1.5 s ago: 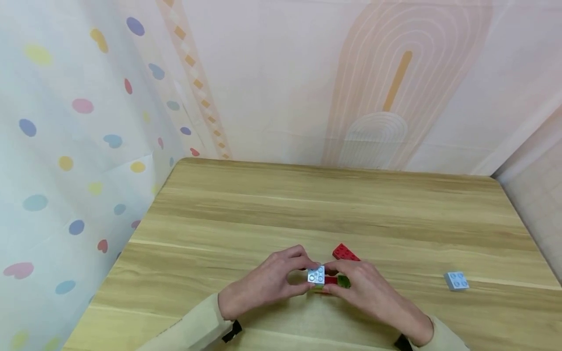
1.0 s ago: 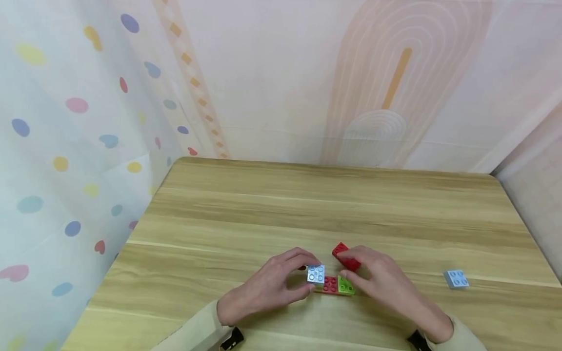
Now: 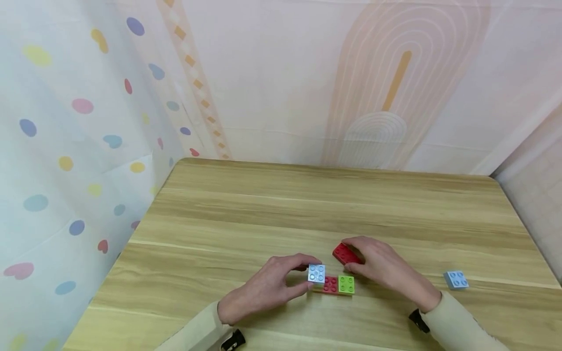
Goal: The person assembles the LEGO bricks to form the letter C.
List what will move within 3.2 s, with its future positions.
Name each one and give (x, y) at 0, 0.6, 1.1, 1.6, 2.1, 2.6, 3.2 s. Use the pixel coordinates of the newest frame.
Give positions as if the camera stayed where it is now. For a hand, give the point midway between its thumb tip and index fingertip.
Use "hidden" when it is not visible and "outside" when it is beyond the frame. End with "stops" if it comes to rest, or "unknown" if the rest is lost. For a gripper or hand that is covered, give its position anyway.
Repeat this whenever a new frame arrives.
multicolored LEGO brick assembly: (328, 283) (328, 274) (327, 264) stops
long red LEGO brick: (348, 255) (352, 250) (356, 243) (349, 240) (341, 244) (336, 249) (332, 253)
left hand: (304, 273) (303, 264) (303, 253) stops
right hand: (330, 252) (336, 248) (339, 239) (332, 237) (324, 240) (318, 246) (314, 252)

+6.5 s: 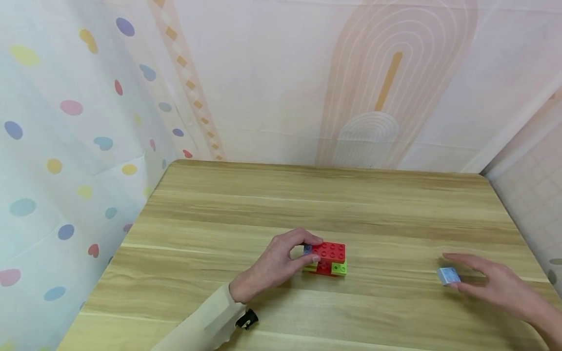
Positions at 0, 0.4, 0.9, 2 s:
light blue square LEGO brick: (449, 276) (450, 278) (429, 264) (372, 252)
right hand: (431, 271) (432, 277) (412, 264) (355, 254)

